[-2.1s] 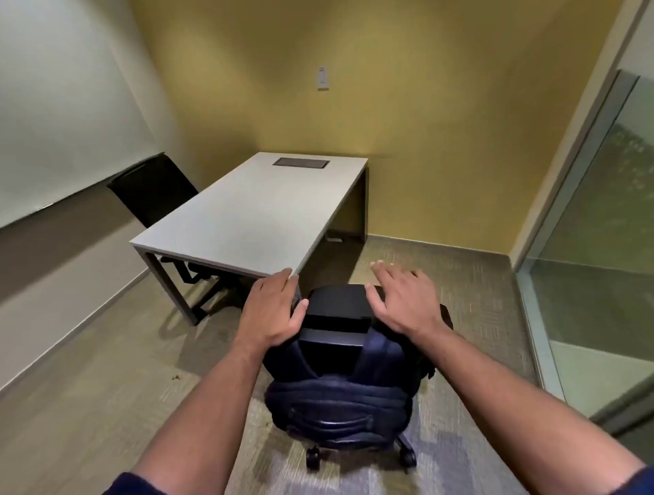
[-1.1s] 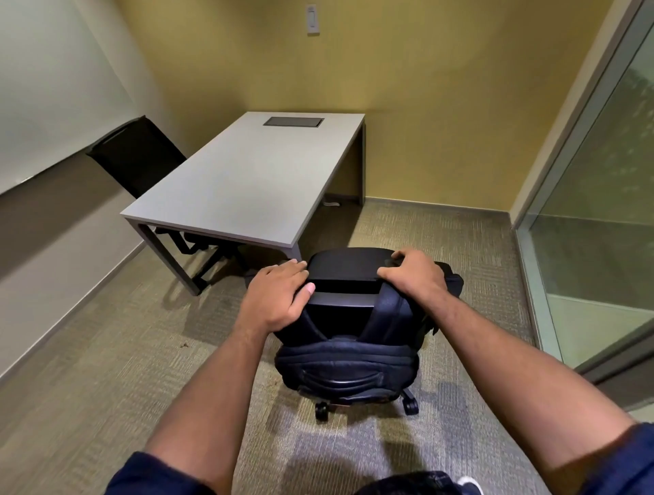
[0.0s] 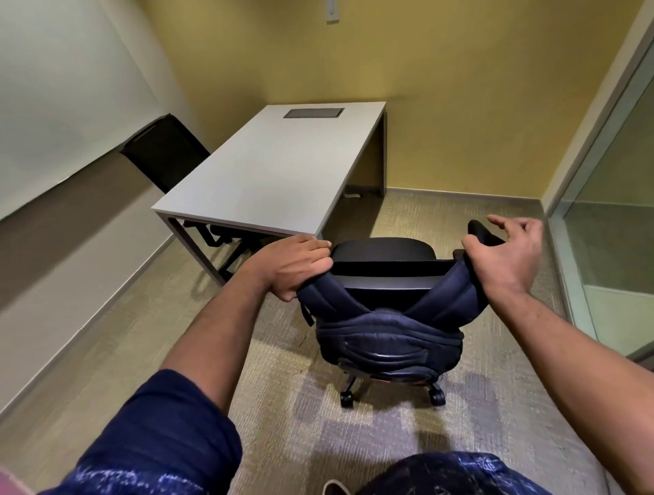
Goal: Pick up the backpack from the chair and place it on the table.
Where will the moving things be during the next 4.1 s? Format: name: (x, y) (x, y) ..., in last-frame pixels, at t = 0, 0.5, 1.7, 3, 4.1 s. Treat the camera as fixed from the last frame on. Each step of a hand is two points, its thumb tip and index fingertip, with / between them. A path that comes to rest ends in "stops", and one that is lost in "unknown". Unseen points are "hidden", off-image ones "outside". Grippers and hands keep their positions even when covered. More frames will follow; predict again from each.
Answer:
black backpack with red accents: (388, 339) (387, 332) (508, 419) outside (615, 169)
left hand: (289, 296)/(317, 268) (308, 294)/(304, 263) (448, 410)/(469, 367) (640, 290)/(621, 274) (617, 136)/(614, 134)
right hand: (470, 234)/(489, 217) (476, 232)/(497, 217) (556, 277)/(557, 271) outside (639, 141)/(637, 126)

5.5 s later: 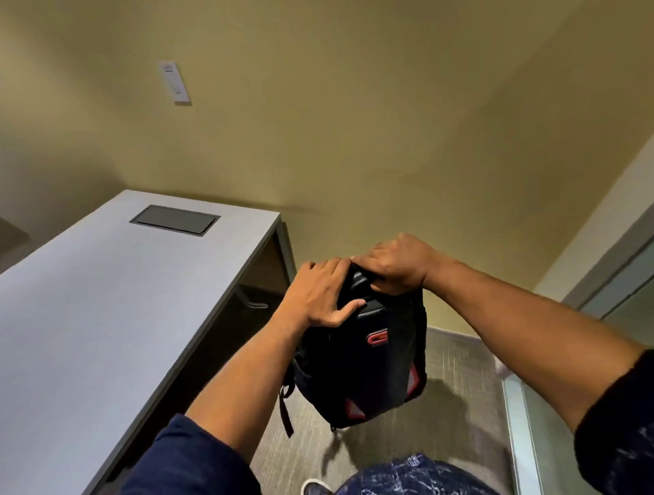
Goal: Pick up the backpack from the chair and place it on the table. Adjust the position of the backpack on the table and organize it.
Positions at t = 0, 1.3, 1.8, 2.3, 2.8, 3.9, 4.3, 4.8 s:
black backpack with red accents: (362, 352) (216, 154) (183, 179) (226, 173) (221, 170) (225, 159) (225, 159) (219, 158)
left hand: (364, 300)/(346, 265) (180, 94)/(182, 74) (162, 128)/(163, 118) (207, 124)/(194, 111) (194, 117)/(187, 109) (215, 114)/(209, 103) (210, 122)/(196, 111) (193, 132)/(177, 116)
right hand: (368, 281)/(349, 257) (206, 86)/(205, 74) (183, 119)/(178, 114) (216, 119)/(210, 114) (199, 149)/(201, 109) (238, 125)/(219, 108) (243, 132)/(223, 105) (228, 123)/(219, 103)

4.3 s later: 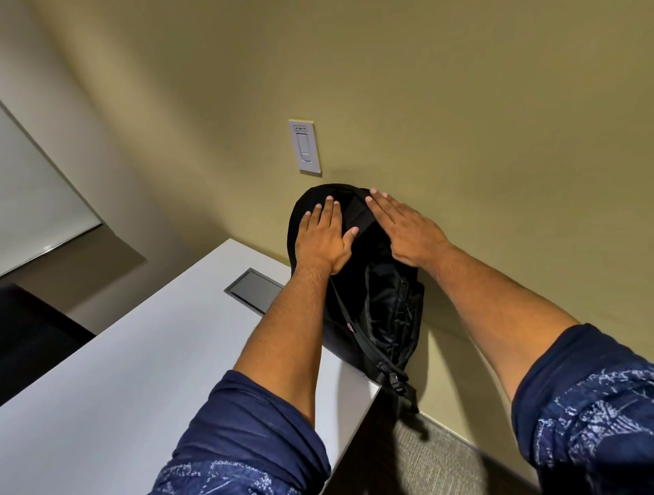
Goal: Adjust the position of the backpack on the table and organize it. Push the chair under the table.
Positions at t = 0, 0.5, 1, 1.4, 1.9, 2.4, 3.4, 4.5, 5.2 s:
black backpack with red accents: (365, 286) (362, 286) (357, 284) (357, 280) (356, 285) (363, 284) (356, 269) stops
left hand: (353, 226)/(333, 202) (326, 247)/(305, 216) (288, 284)/(268, 250) (287, 305)/(267, 270) (348, 281)/(331, 232) (363, 261)/(359, 213) (310, 319)/(290, 280) outside/(295, 450) outside
right hand: (399, 239)/(376, 198) (383, 233)/(372, 197) (360, 242)/(372, 205) (366, 245)/(369, 210) (356, 252)/(371, 207) (371, 252)/(381, 201) (343, 305)/(344, 269) (402, 450)/(392, 393) outside

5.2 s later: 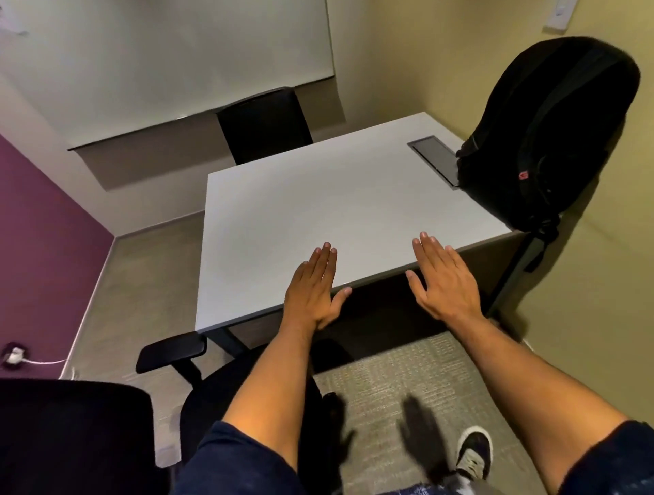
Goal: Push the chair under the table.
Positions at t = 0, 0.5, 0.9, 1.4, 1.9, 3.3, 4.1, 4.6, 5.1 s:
black office chair with armrests: (189, 429) (189, 429) (189, 429) (189, 429) (189, 429) outside outside outside outside
left hand: (346, 286)/(329, 251) (225, 364)/(204, 326) (153, 394)/(120, 358) outside outside outside outside outside outside
right hand: (411, 273)/(421, 241) (298, 339)/(307, 300) (260, 375)/(257, 338) (191, 411)/(185, 371) outside outside outside outside outside

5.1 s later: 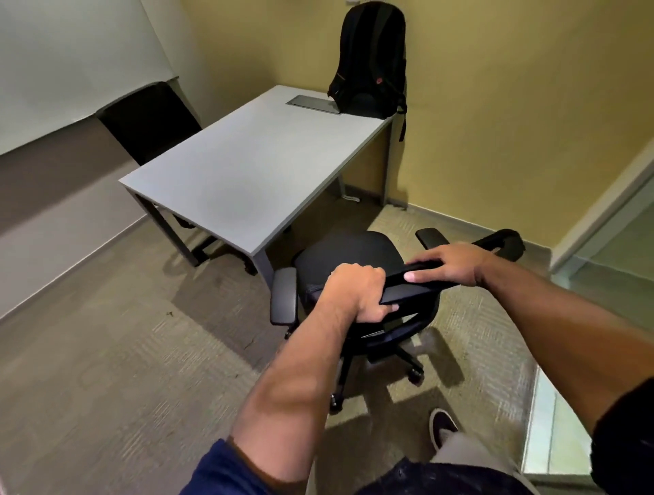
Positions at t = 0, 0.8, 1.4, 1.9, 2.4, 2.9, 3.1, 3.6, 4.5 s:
black office chair with armrests: (373, 306) (378, 265) (379, 243) (373, 225) (373, 214) (371, 196) (367, 193) (357, 194) (350, 194)
left hand: (397, 305)/(374, 285) (468, 240)/(443, 218) (465, 190)/(435, 173) (460, 159)/(431, 149) (434, 137)/(404, 136) (410, 125)/(389, 117) (403, 123)/(384, 120) (386, 121)/(369, 120) (387, 110)/(358, 117)
right hand: (406, 272)/(402, 266) (456, 198)/(447, 202) (449, 158)/(441, 163) (436, 134)/(435, 143) (414, 116)/(410, 125) (397, 105)/(392, 113) (390, 104)/(387, 112) (372, 101)/(368, 114) (354, 109)/(352, 122)

